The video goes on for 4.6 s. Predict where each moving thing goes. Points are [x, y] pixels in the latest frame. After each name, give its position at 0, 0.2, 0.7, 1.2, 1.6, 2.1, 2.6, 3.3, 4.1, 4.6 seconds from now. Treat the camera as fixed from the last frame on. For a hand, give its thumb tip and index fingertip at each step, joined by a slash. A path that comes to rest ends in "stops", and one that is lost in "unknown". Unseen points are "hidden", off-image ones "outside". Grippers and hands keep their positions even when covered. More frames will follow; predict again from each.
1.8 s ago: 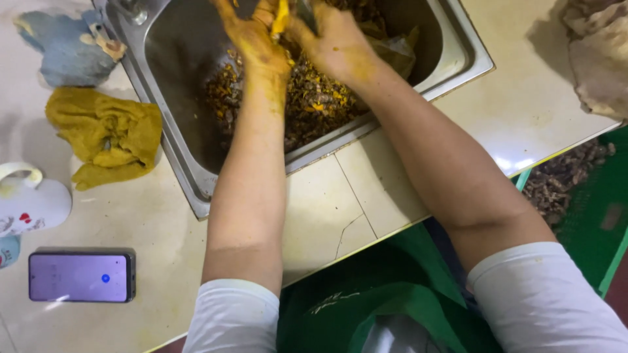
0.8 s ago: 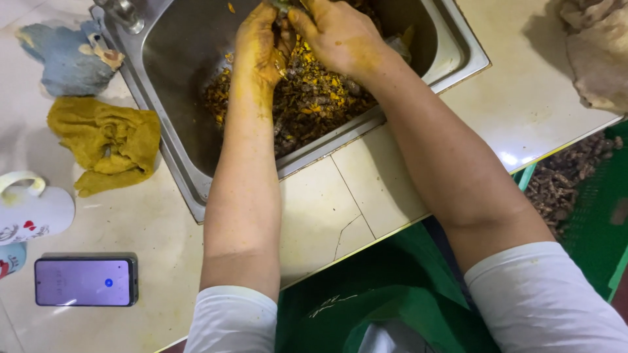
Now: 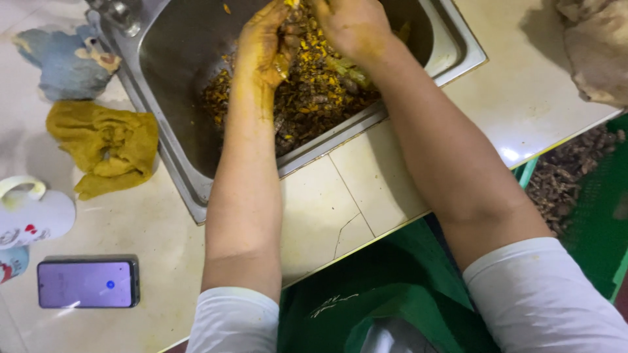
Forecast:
small kitchen knife: [283, 5] [284, 5] [286, 8] [363, 68] [348, 71] [350, 68] hidden hidden hidden hidden
peeled orange turmeric root: [291, 4] [274, 5] [277, 4] [293, 3] [284, 3] outside outside hidden hidden hidden
left hand: [292, 6]/outside [278, 11]/outside [284, 7]/[284, 6] [298, 8]/outside outside [262, 10]/[255, 6] [276, 1]/outside outside [314, 0]/outside [324, 17]/[326, 1]
right hand: [315, 1]/[331, 9] [291, 12]/[304, 23] [293, 6]/[297, 28] outside [286, 1]/outside outside outside/[302, 2] outside/[304, 0] unknown

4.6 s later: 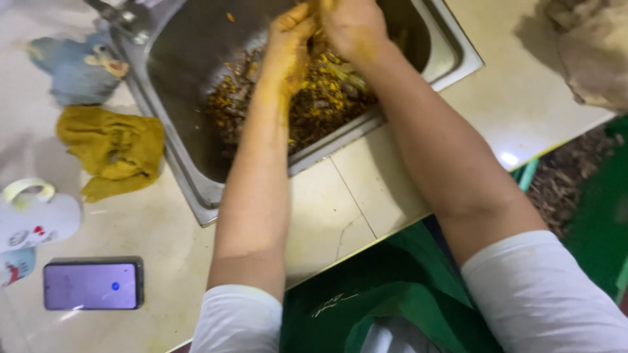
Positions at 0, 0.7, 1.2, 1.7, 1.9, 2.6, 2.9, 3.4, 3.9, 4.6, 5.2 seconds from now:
small kitchen knife: hidden hidden hidden hidden hidden [286, 9] [313, 35] [355, 77] [352, 77] [282, 13] [279, 8]
peeled orange turmeric root: hidden [301, 4] [283, 2] [279, 2] [277, 2] [272, 11] [283, 4] [267, 7] [268, 12] [268, 16] [259, 6]
left hand: [320, 22]/[321, 7] [314, 18]/[321, 14] [303, 17]/[305, 10] [306, 10]/[303, 14] [275, 3]/[276, 9] outside/[257, 17] outside/[274, 15] outside/[256, 11] outside outside/[264, 9] outside/[257, 2]
right hand: outside/[327, 8] [315, 9]/[321, 16] [296, 2]/[311, 9] outside/[312, 18] [292, 5]/[309, 26] [290, 13]/[286, 11] [295, 4]/[299, 5] [295, 7]/[290, 23] [296, 7]/[308, 32] [274, 30]/[274, 15] [284, 13]/outside

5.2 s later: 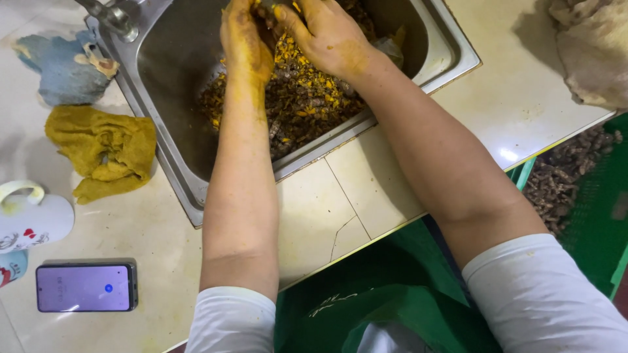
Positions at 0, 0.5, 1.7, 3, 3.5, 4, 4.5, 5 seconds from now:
peeled orange turmeric root: [257, 3] hidden hidden [267, 3] [272, 6] [278, 9] outside [267, 2]
left hand: outside outside outside outside outside/[275, 5] outside [272, 4]/outside [273, 1]/outside
right hand: [282, 10]/outside outside outside/[302, 11] outside/[280, 18] [295, 6]/[300, 26] [279, 45]/[284, 17] [283, 11]/outside [287, 11]/[299, 14]

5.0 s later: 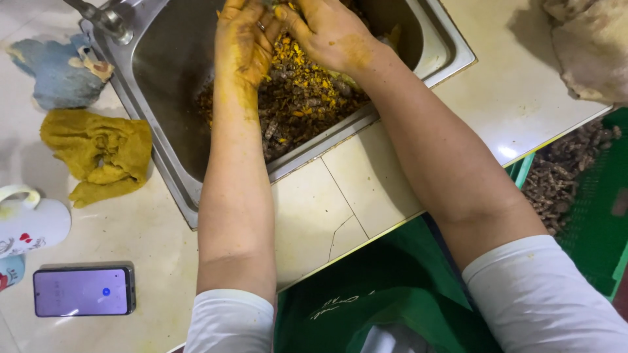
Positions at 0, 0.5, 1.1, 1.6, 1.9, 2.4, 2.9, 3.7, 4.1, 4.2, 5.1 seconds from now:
small kitchen knife: [274, 4] [264, 16] [270, 12] [274, 7] [273, 5] [268, 14] [271, 2] [273, 16] [274, 12] [275, 11] [279, 2]
peeled orange turmeric root: [260, 4] [262, 7] [267, 5] [272, 5] [272, 5] [271, 4] [277, 16] [270, 7] [294, 19] [289, 14] [277, 8]
left hand: [266, 3]/outside [256, 3]/outside [264, 10]/outside [267, 9]/outside [269, 10]/outside [264, 4]/outside [273, 11]/outside [265, 2]/outside [289, 12]/outside [283, 10]/outside [283, 11]/outside
right hand: [279, 14]/[292, 17] [271, 26]/[272, 5] [277, 19]/outside [281, 18]/[285, 15] [280, 16]/[289, 14] [277, 20]/outside [281, 15]/[281, 8] [283, 22]/[284, 9] [291, 1]/[298, 17] outside/[302, 19] [290, 11]/[296, 11]

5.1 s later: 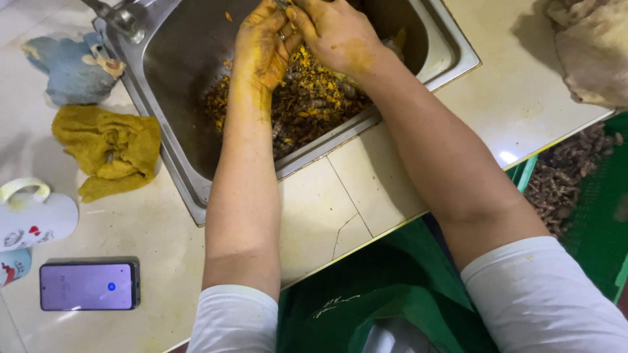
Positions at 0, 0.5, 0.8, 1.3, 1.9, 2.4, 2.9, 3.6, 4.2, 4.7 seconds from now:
small kitchen knife: [285, 4] outside [278, 18] [311, 24] [347, 30] [348, 52] [350, 73] [311, 34] [256, 31] [313, 30]
peeled orange turmeric root: [282, 10] [275, 6] [272, 8] [295, 9] [299, 15] hidden hidden hidden hidden hidden
left hand: [289, 13]/outside outside [273, 12]/outside [295, 10]/outside [298, 21]/outside outside unknown
right hand: [295, 12]/[302, 13] [291, 9]/outside [284, 24]/outside outside/[316, 11] outside [311, 25]/[318, 2] outside outside [292, 32]/outside [307, 52]/[315, 33]

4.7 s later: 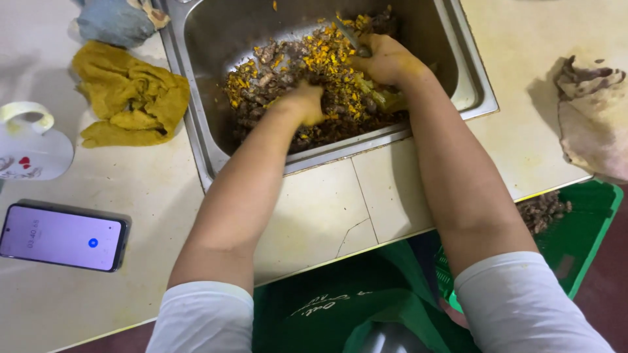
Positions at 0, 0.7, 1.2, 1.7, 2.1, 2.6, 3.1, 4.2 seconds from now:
small kitchen knife: [357, 43] [336, 26] [304, 26] [297, 37] [299, 40] [291, 43] [283, 47] [288, 49]
brown ringed turmeric root: hidden [289, 50] [277, 33] [279, 37] [275, 35] [271, 37] [270, 28] [272, 31]
left hand: [308, 119]/[325, 85] [296, 35]/[296, 37] [251, 7]/[285, 0] [217, 2]/[284, 13] [215, 1]/[284, 10] [210, 2]/[274, 8] [212, 2]/[274, 4] [211, 2]/[284, 10]
right hand: [348, 61]/[356, 47] [332, 49]/[339, 16] [318, 56]/[322, 40] [322, 77]/[319, 64] [323, 78]/[320, 60] [328, 88]/[313, 70] [305, 68]/[309, 67] [306, 73]/[308, 76]

